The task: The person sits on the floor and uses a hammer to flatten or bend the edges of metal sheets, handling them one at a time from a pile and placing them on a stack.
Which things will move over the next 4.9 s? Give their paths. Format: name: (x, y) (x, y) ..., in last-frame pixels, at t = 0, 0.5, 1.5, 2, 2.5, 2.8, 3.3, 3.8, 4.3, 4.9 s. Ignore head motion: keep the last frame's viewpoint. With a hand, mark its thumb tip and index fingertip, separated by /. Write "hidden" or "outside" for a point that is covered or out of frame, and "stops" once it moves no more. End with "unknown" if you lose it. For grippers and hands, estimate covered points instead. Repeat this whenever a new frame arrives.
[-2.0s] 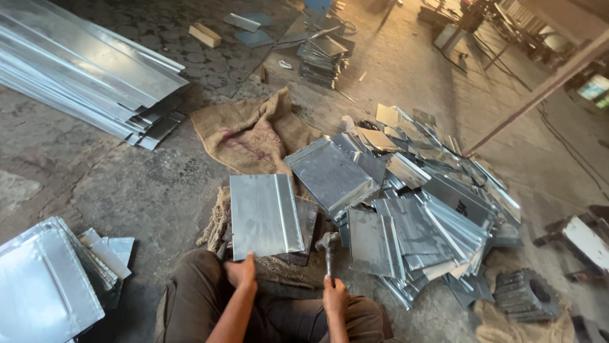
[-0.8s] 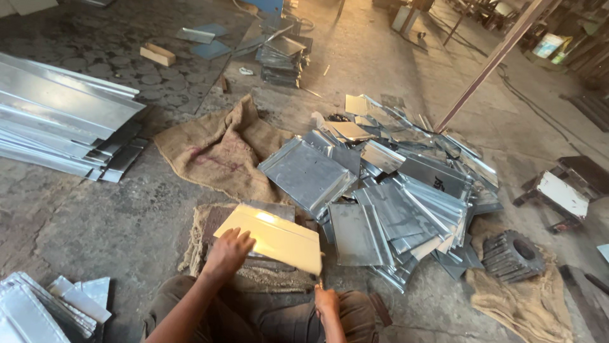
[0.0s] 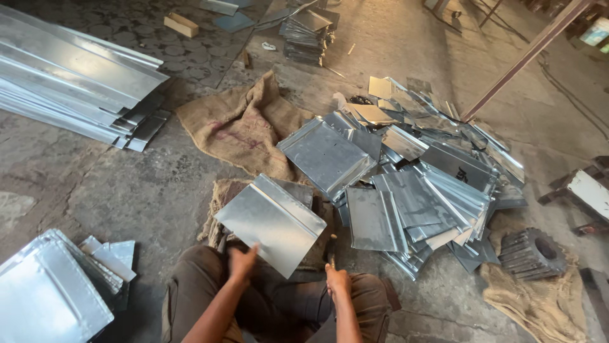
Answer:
ridged rectangular metal sheet: (271, 224) (254, 217) (266, 228) (263, 225) (264, 229) (266, 229) (265, 228) (262, 223) (260, 220) (255, 207)
ball-peen hammer: (332, 256) (329, 256) (344, 216) (331, 208) (331, 207) (301, 228) (304, 231) (305, 230) (313, 233) (333, 221)
left hand: (258, 241)/(239, 243) (240, 229)/(223, 230) (249, 242)/(233, 240) (246, 238)/(230, 236) (248, 242)/(231, 238) (249, 243)/(233, 241) (248, 242)/(232, 240) (246, 240)/(230, 240) (243, 233)/(227, 234) (238, 222)/(223, 226)
right hand: (327, 260)/(326, 280) (322, 261)/(323, 272) (325, 227)/(327, 219) (322, 230)/(325, 225) (326, 234)/(325, 229) (304, 235)/(304, 242) (304, 239)/(311, 250) (306, 238)/(314, 246) (317, 243)/(315, 258) (328, 237)/(326, 252)

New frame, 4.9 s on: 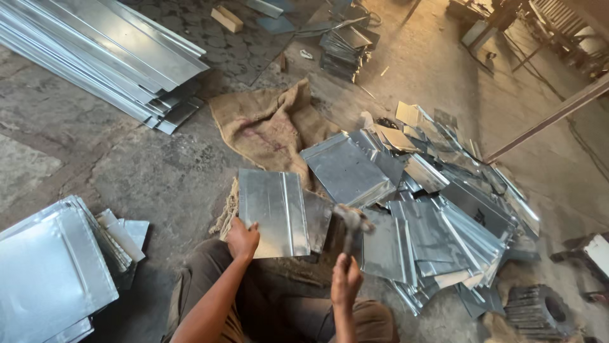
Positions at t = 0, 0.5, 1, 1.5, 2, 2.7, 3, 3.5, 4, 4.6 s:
ridged rectangular metal sheet: (273, 213) (271, 212) (268, 205) (268, 202) (269, 205) (287, 253) (288, 254) (288, 256) (288, 259) (287, 265)
ball-peen hammer: (350, 240) (344, 243) (338, 246) (337, 243) (325, 250) (321, 262) (312, 261) (313, 265) (422, 246) (331, 234)
left hand: (255, 225)/(239, 227) (254, 222)/(238, 221) (252, 215)/(236, 216) (252, 211)/(236, 212) (253, 213)/(237, 214) (273, 265)/(256, 265) (270, 265)/(254, 262) (272, 257)/(261, 255) (274, 258)/(258, 260) (274, 262)/(257, 259)
right hand: (344, 256)/(339, 270) (337, 258)/(333, 270) (333, 264)/(330, 269) (331, 260)/(331, 264) (321, 266)/(323, 274) (316, 270)/(313, 272) (309, 271)/(309, 264) (306, 271)/(309, 278) (398, 265)/(387, 247) (325, 243)/(331, 252)

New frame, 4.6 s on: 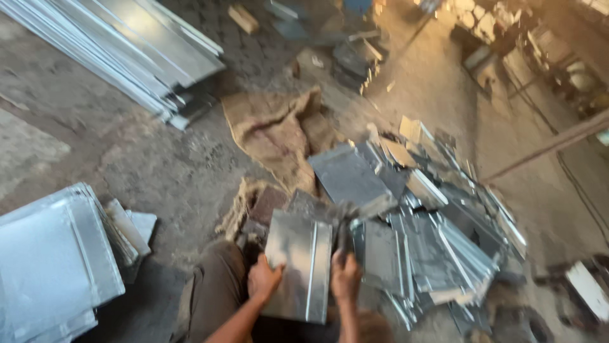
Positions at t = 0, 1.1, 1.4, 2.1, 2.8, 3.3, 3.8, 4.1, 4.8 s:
ridged rectangular metal sheet: (297, 266) (296, 262) (298, 258) stops
ball-peen hammer: (344, 238) (525, 260) (357, 231) (377, 249) (381, 246) (436, 243) (393, 229) (369, 234) (328, 238)
left hand: (284, 263)/(266, 259) (281, 259)/(264, 260) (283, 254)/(267, 255) stops
right hand: (338, 248)/(343, 256) (476, 267)/(457, 246) (329, 259)/(342, 250) (361, 264)/(359, 258) (358, 256)/(356, 253) (395, 257)/(389, 243) (375, 248)/(369, 254) (349, 244)/(346, 246) (326, 249)/(328, 252)

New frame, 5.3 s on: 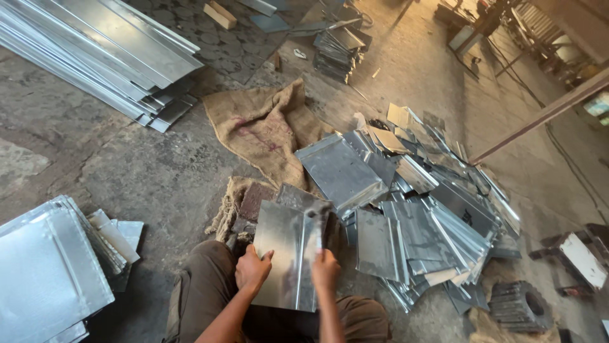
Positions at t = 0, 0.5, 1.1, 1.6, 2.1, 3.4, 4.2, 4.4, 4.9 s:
ridged rectangular metal sheet: (285, 255) (292, 233) (285, 192) (283, 197) stops
ball-peen hammer: (320, 233) (356, 262) (461, 257) (414, 237) (316, 246) (321, 250) (330, 256) (362, 249) (342, 243)
left hand: (271, 251)/(255, 253) (277, 227)/(262, 228) (278, 195)/(256, 200) (277, 197)/(257, 202) (277, 201)/(257, 205) (275, 197)/(256, 202) stops
right hand: (320, 245)/(321, 247) (342, 272)/(342, 286) (481, 264)/(461, 251) (398, 253)/(391, 252) (321, 259)/(314, 270) (316, 262)/(327, 262) (330, 277)/(332, 280) (345, 271)/(339, 274) (336, 270)/(329, 265)

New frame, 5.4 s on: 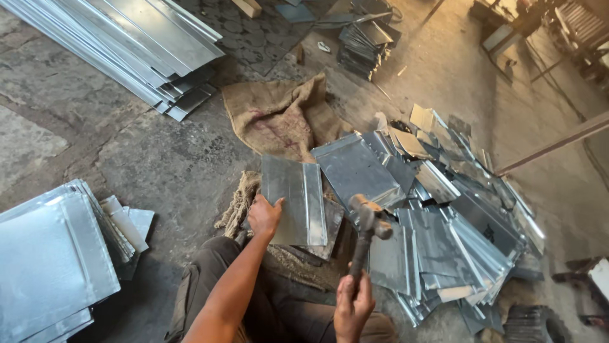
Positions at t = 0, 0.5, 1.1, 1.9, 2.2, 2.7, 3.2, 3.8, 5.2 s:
ridged rectangular metal sheet: (293, 202) (291, 203) (297, 194) (295, 237) (292, 242) (288, 272) (292, 264) stops
ball-peen hammer: (362, 249) (349, 253) (355, 268) (365, 284) (362, 279) (322, 263) (317, 260) (413, 275) (377, 259)
left hand: (282, 200)/(261, 203) (280, 202)/(259, 204) (277, 191)/(271, 197) (254, 229)/(262, 214) (281, 253)/(261, 251) (271, 278)/(254, 272) (281, 273)/(259, 274) (279, 271)/(259, 273) (276, 264)/(254, 267)
right hand: (347, 278)/(346, 269) (341, 282)/(336, 285) (353, 285)/(345, 294) (369, 291)/(351, 298) (354, 289)/(348, 293) (315, 282)/(324, 267) (317, 257)/(310, 270) (386, 274)/(378, 262) (365, 272)/(355, 271)

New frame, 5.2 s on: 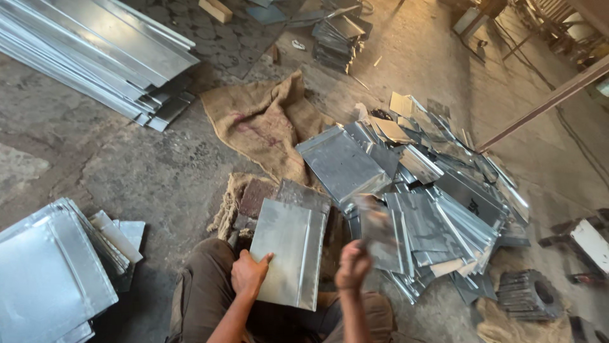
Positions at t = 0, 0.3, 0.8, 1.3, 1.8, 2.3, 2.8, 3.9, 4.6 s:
ridged rectangular metal sheet: (288, 253) (287, 255) (288, 257) (286, 258) (287, 255) (285, 247) (290, 250) (287, 194) (286, 187)
ball-peen hammer: (366, 238) (346, 233) (343, 235) (335, 236) (344, 225) (332, 229) (338, 227) (344, 233) (346, 222)
left hand: (272, 254)/(250, 259) (271, 253)/(251, 258) (271, 252)/(251, 257) (271, 252)/(250, 257) (272, 254)/(252, 261) (269, 247)/(250, 253) (272, 249)/(252, 254) (290, 214)/(287, 197) (287, 206)/(281, 187)
right hand: (356, 251)/(347, 252) (349, 250)/(345, 265) (341, 249)/(341, 258) (336, 252)/(331, 259) (337, 247)/(348, 229) (328, 250)/(335, 234) (334, 251)/(343, 236) (340, 262)/(353, 242) (341, 242)/(338, 251)

